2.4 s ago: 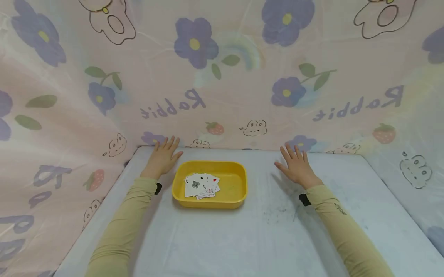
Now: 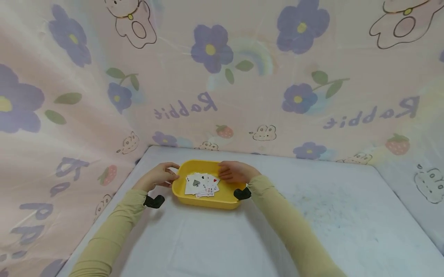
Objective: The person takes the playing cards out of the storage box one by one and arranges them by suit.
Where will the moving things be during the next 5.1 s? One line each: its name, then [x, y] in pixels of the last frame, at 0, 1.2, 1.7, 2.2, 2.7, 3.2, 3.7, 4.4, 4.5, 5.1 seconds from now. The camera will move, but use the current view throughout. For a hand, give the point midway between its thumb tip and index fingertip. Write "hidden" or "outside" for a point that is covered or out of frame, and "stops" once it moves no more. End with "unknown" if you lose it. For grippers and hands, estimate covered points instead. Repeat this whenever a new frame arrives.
spade face card: hidden hidden [221, 177] [253, 164] [273, 169] [272, 172] [264, 171] [259, 173] stops
right hand: [220, 169] [207, 185] [229, 171] [264, 160] [282, 170] [281, 176] [271, 177] [267, 180] [269, 178] [233, 160]

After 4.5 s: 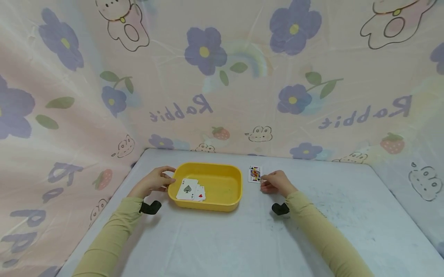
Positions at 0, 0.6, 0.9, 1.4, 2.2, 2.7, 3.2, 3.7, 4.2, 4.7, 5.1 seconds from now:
nine of diamonds card: hidden hidden hidden hidden hidden hidden [214, 172] [242, 159] [265, 158] [276, 169] [274, 175]
right hand: [265, 179] [228, 162] [206, 171] [195, 177] [198, 184] [204, 181] [224, 170] [251, 157] [273, 166] [285, 176] [283, 182]

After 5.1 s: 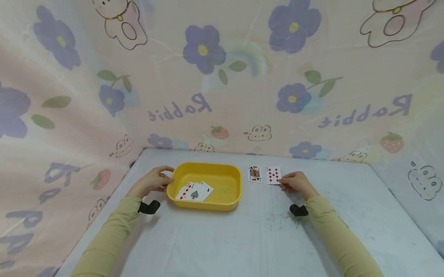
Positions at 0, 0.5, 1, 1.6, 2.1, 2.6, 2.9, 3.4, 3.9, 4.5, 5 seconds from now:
ten of diamonds card: [185, 192] [185, 192] [185, 192] [185, 192] [185, 192] [185, 192] [185, 192] hidden hidden [201, 181] [227, 167]
right hand: [282, 181] [282, 182] [281, 183] [283, 181] [243, 154] [208, 170] [206, 176] [199, 185] [201, 189] [213, 180] [238, 165]

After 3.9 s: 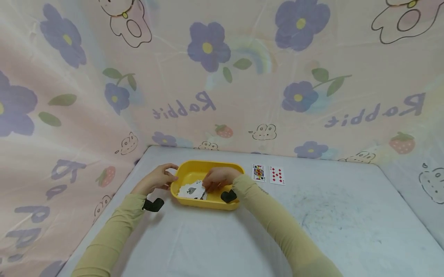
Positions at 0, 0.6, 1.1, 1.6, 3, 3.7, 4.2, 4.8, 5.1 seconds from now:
ten of diamonds card: hidden [205, 180] [231, 166] [259, 170] [285, 200] [279, 198] stops
right hand: [204, 188] [217, 178] [242, 164] [269, 172] [299, 208] [291, 210] [291, 211] [292, 211] [293, 197]

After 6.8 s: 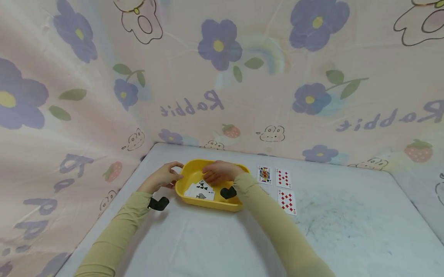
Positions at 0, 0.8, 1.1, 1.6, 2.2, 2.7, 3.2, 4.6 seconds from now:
ten of clubs card: [203, 187] [203, 184] [208, 176] [227, 161] [271, 155] [298, 166] [305, 179] [304, 181]
right hand: [205, 173] [209, 180] [220, 175] [239, 167] [282, 165] [308, 178] [316, 187] [316, 182]

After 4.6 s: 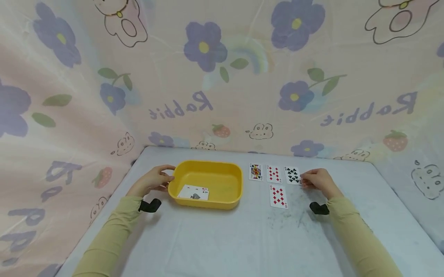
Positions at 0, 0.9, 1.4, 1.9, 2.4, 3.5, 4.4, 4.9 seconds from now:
ace of spades card: [195, 195] [195, 195] [195, 195] [195, 195] [199, 195] [231, 168] [262, 188] [256, 193]
right hand: [304, 176] [213, 167] [205, 176] [201, 184] [206, 191] [241, 171] [273, 192] [267, 197]

